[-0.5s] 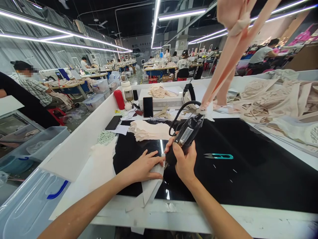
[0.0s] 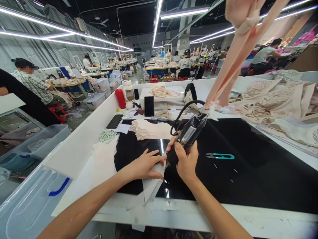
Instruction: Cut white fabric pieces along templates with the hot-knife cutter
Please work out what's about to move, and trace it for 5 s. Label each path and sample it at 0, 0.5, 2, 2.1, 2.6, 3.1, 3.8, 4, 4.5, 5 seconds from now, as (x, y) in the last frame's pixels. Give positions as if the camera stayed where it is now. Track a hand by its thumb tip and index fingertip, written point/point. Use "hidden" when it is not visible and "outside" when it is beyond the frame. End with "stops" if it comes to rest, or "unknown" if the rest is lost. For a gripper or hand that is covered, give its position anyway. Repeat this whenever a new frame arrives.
black hot-knife cutter: (187, 137) (188, 140) (196, 147) (201, 148) (205, 149) (182, 133) (175, 131) (174, 131) (177, 134) (184, 134)
left hand: (162, 180)/(165, 167) (163, 181)/(166, 166) (149, 165)/(155, 166) (149, 166)/(156, 166) (150, 169)/(155, 166) (150, 170)/(157, 167) stops
right hand: (175, 142)/(179, 141) (173, 147)/(179, 141) (182, 150)/(188, 142) (184, 152)/(190, 144) (186, 155)/(191, 146) (169, 136)/(175, 130) (161, 136)/(168, 130) (161, 135)/(168, 130) (165, 139)/(171, 132) (171, 137)/(177, 132)

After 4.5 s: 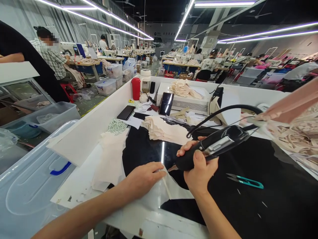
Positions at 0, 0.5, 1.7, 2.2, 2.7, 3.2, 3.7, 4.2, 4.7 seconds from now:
black hot-knife cutter: (211, 147) (231, 154) (239, 166) (248, 173) (294, 192) (313, 207) (297, 195) (275, 185) (271, 181)
white fabric piece: (160, 189) (160, 189) (163, 191) (163, 191) (164, 187) (158, 179) stops
left hand: (157, 174)/(165, 175) (157, 175)/(165, 175) (164, 185)/(170, 185) (163, 184)/(170, 184) (171, 192)/(178, 191) (173, 199)/(178, 193) (175, 202)/(179, 195) (176, 203)/(181, 194) (174, 201)/(182, 193)
right hand: (193, 149)/(200, 142) (203, 150)/(210, 143) (196, 154)/(202, 148) (200, 158)/(206, 154) (226, 172)/(232, 163) (232, 183)/(237, 170) (227, 173)/(233, 163) (216, 167)/(223, 159) (209, 163)/(215, 155)

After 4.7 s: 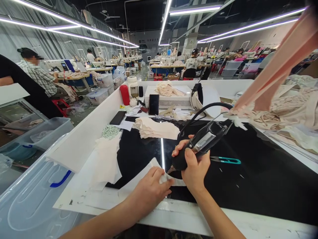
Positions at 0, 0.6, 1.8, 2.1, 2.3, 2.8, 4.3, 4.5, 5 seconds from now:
black hot-knife cutter: (201, 143) (208, 140) (293, 149) stops
white fabric piece: (152, 173) (157, 178) (160, 182) (160, 183) (154, 193) (162, 208) (162, 217) stops
teal thread snips: (227, 160) (227, 160) (220, 161) (243, 164) (235, 177) (178, 195) (175, 199) stops
left hand: (169, 190)/(173, 180) (156, 167)/(155, 167) (160, 172)/(155, 170) (159, 170)/(156, 172) (164, 173)/(160, 174) (176, 189)/(168, 188) (176, 193)/(167, 192) stops
right hand: (185, 147)/(189, 140) (187, 145)/(194, 138) (225, 162)/(223, 164) (241, 167)/(237, 170) (232, 183)/(222, 170) (182, 196)/(169, 196) (178, 201)/(167, 207) stops

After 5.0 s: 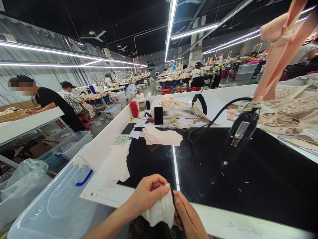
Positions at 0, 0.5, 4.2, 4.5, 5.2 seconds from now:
white fabric piece: (161, 208) (158, 208) (160, 164) (161, 156) (164, 139)
left hand: (172, 188)/(167, 191) (171, 190)/(168, 194) (157, 164)/(156, 170) (150, 139)/(149, 145) unknown

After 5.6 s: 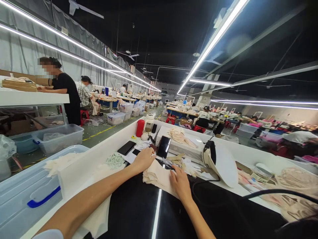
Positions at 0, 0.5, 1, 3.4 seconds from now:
left hand: (155, 157)/(154, 155) (158, 168)/(159, 163) (158, 171)/(159, 168) outside
right hand: (171, 171)/(171, 166) (163, 170)/(165, 167) (166, 173)/(168, 170) outside

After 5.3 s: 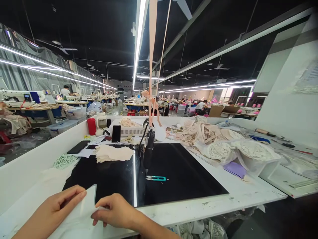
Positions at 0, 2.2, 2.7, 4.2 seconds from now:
black hot-knife cutter: (149, 150) hidden (149, 161) (143, 162)
white fabric piece: (82, 216) (105, 192) stops
left hand: (87, 194)/(82, 204) (109, 210)/(113, 202) (117, 204)/(114, 209) (120, 199)/(120, 201)

